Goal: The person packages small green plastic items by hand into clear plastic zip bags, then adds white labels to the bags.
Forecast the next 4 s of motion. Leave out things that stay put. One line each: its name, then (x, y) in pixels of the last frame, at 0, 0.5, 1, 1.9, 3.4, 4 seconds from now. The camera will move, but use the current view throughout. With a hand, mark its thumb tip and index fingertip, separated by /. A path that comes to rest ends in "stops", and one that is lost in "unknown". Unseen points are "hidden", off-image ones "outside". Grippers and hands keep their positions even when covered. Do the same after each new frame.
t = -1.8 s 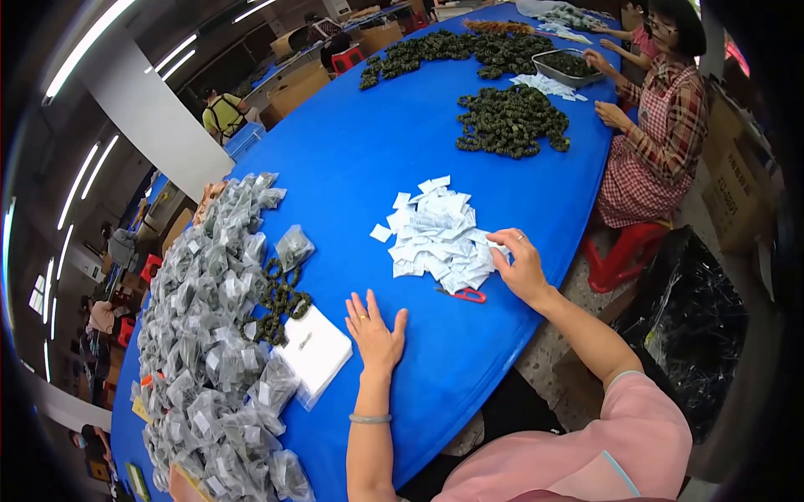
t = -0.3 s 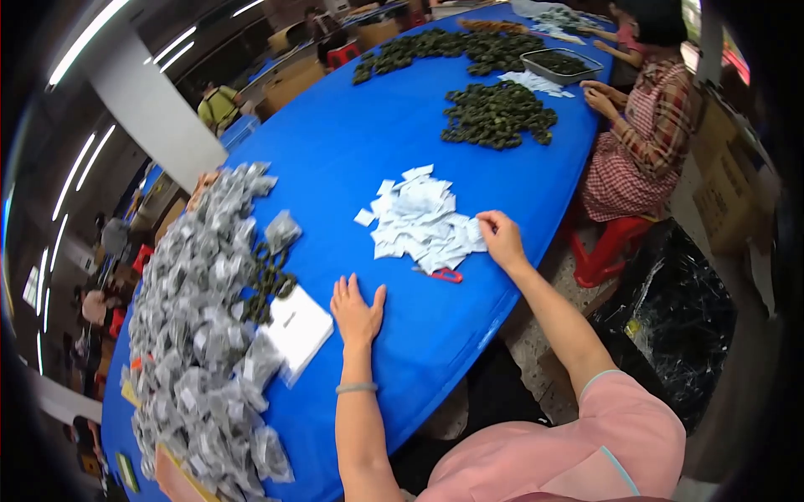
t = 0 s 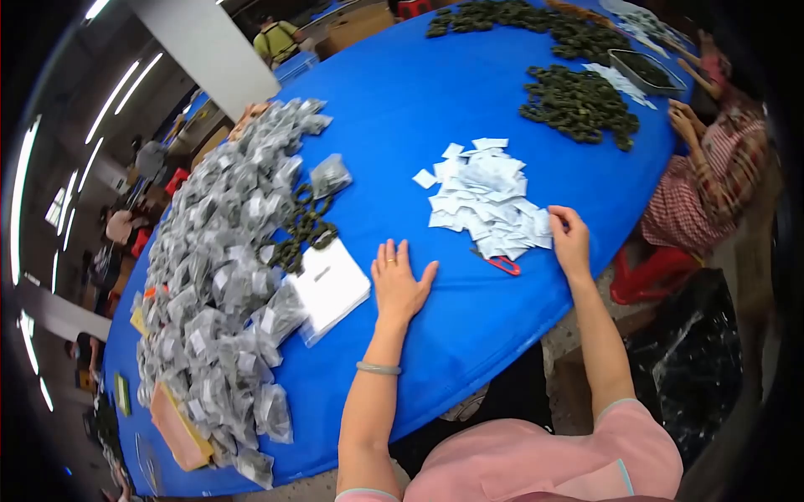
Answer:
bagged green scrunchie: (329, 176) (325, 160) (275, 137) hidden hidden hidden
left hand: (430, 263)/(398, 245) (357, 169)/(324, 158) (283, 148)/(266, 132) (593, 258)/(563, 248) (662, 177)/(640, 131) (492, 311)/(463, 320)
right hand: (551, 220)/(547, 212) (549, 224)/(546, 219) (550, 223)/(546, 216) (655, 374)/(651, 379) (629, 473)/(621, 478) (704, 281)/(700, 267)

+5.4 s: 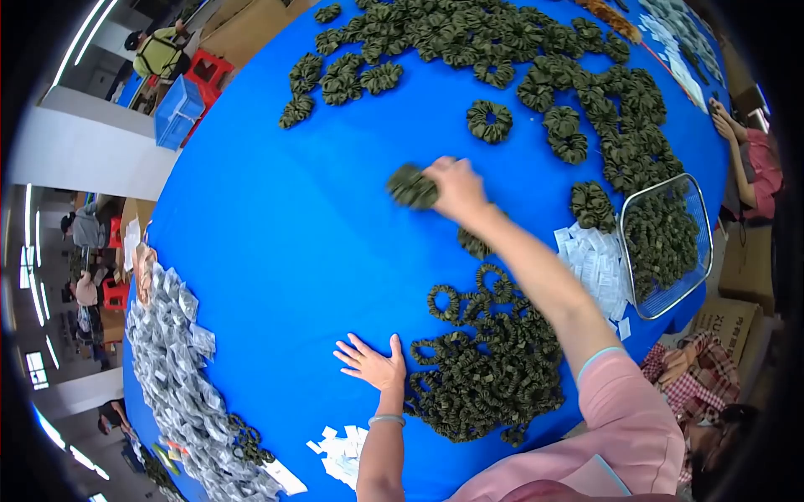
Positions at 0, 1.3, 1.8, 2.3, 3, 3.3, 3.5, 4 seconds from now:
large green scrunchie: (412, 187) (323, 380) (323, 380) hidden hidden hidden hidden hidden
bunch of green scrunchies: hidden (458, 45) (315, 301) (306, 352) stops
bunch of green scrunchies: hidden hidden hidden hidden hidden (603, 153) (612, 119) (544, 117)
right hand: (426, 191)/(427, 176) (451, 63)/(457, 53) (305, 317)/(297, 311) (475, 227)/(432, 211) (592, 194)/(589, 154) (590, 167)/(602, 137) (585, 131)/(606, 108) (535, 134)/(547, 116)

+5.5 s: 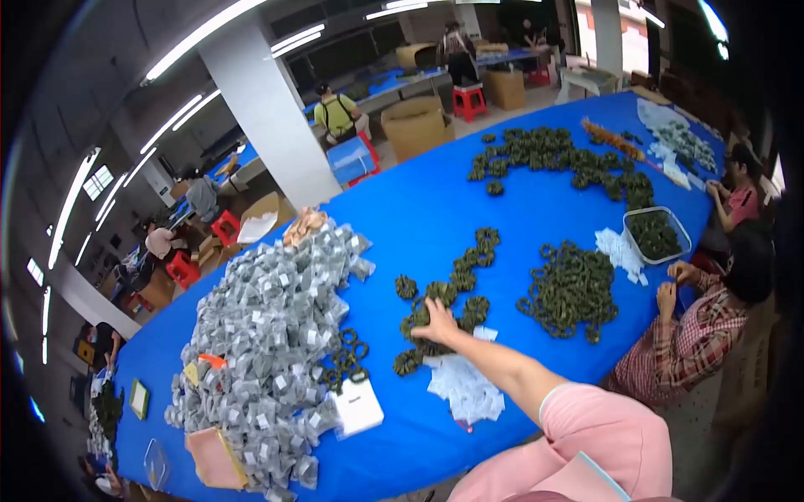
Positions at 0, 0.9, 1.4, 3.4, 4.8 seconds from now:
right hand: (416, 328)/(429, 306) (583, 439)/(583, 438) (575, 436)/(575, 433) unknown

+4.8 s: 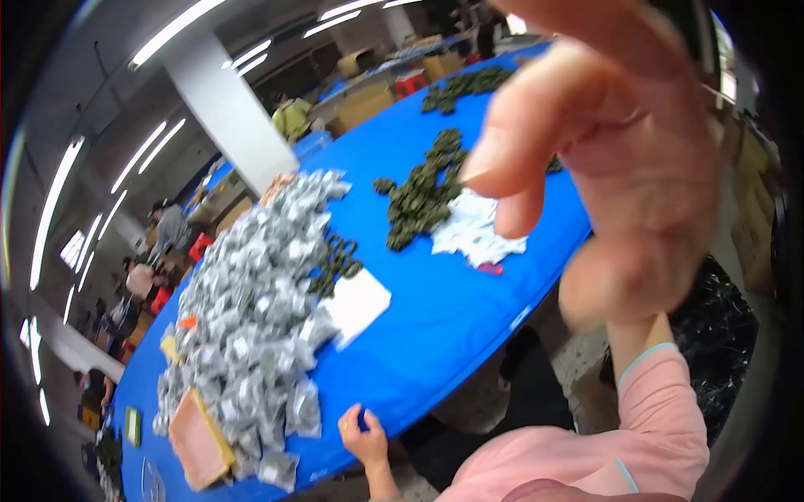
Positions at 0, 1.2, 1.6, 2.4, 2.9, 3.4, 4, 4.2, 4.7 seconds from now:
large green scrunchie: hidden (401, 353) (404, 335) (408, 328) (409, 334) (409, 329) (436, 349) (438, 332) (414, 323)
thin green hair tie: hidden (337, 250) (337, 250) (337, 248) (408, 333) hidden hidden hidden hidden
clear plastic bag: hidden hidden hidden (356, 303) (356, 303) (356, 301) (413, 314) (408, 314) (400, 302)
left hand: (367, 422)/(360, 414) (407, 378)/(380, 355) (409, 354)/(387, 338) (405, 335)/(395, 323) (369, 323)/(369, 318) (351, 320)/(349, 321) (413, 340)/(411, 343) (417, 342)/(415, 341) (399, 336)/(393, 333)
right hand: (588, 248)/(526, 44) (446, 234)/(444, 223) (421, 244)/(419, 237) (349, 254)/(347, 245) (424, 346)/(403, 332) (423, 333)/(405, 318) (452, 349)/(433, 341) (448, 345)/(430, 336) (424, 334)/(409, 320)

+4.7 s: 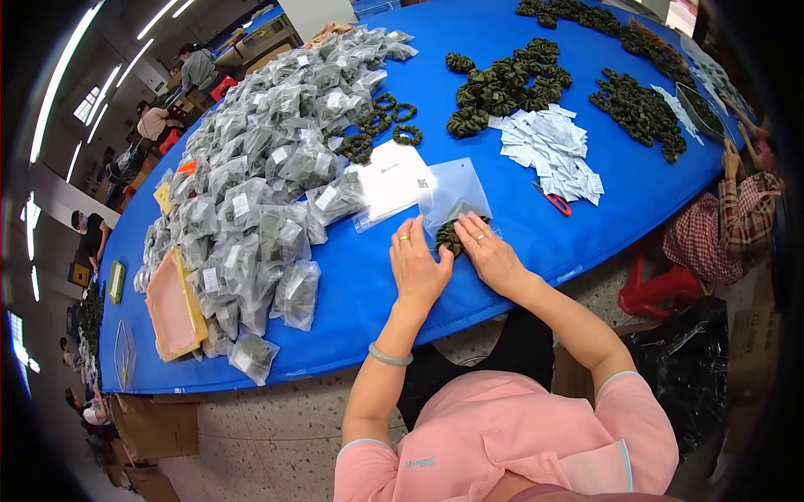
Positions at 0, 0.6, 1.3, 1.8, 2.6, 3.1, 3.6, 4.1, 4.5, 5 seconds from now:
large green scrunchie: (461, 231) (427, 203) (429, 240) (459, 252) (473, 263) (471, 259) (466, 262) (463, 260) (474, 256) (478, 257)
small white sachet: hidden hidden (436, 236) (468, 251) (480, 263) (475, 264) (473, 270) (470, 267) hidden hidden
clear plastic bag: (454, 201) (437, 209) (437, 250) (461, 259) (475, 277) (465, 260) (461, 263) (456, 258) (469, 252) (473, 254)
left hand: (441, 242)/(436, 236) (432, 261)/(425, 270) (439, 298)/(431, 313) (453, 304)/(456, 322) (441, 304)/(439, 298) (448, 293)/(448, 295) (432, 284)/(430, 295) (490, 273)/(457, 245) (490, 277)/(463, 244) (487, 277)/(469, 243)
right hand: (469, 248)/(458, 226) (434, 222)/(423, 199) (471, 260)/(474, 239) (466, 314)/(468, 311) (693, 336)/(703, 316) (503, 271)/(500, 273) (495, 260)/(496, 267) (500, 267)/(494, 260) (514, 258)/(511, 252) (512, 260)/(509, 253)

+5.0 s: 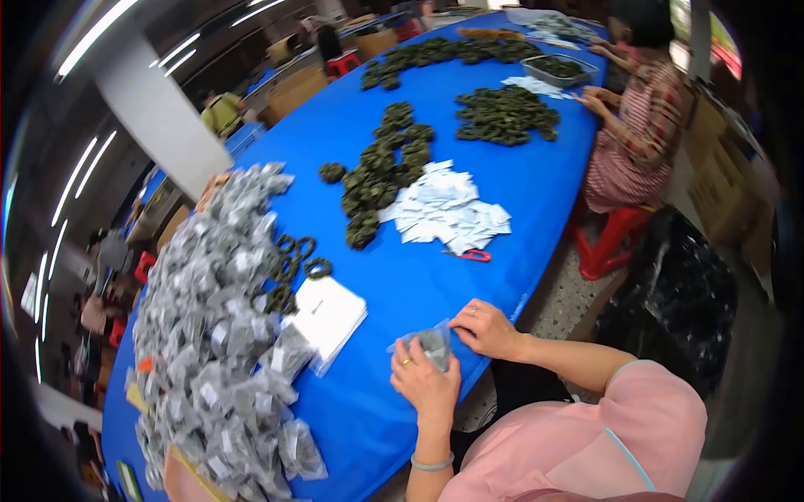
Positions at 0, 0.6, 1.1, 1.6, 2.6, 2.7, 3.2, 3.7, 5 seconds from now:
left hand: (448, 357)/(415, 341) (302, 328)/(254, 322) (309, 341)/(278, 335) (367, 339)/(340, 318) stops
right hand: (460, 331)/(454, 328) (456, 328)/(448, 327) (458, 328)/(452, 327) (460, 327)/(455, 325) (460, 327)/(455, 326) (459, 328)/(455, 327) (458, 328)/(453, 326) (454, 326)/(450, 322) (394, 258)/(391, 255)

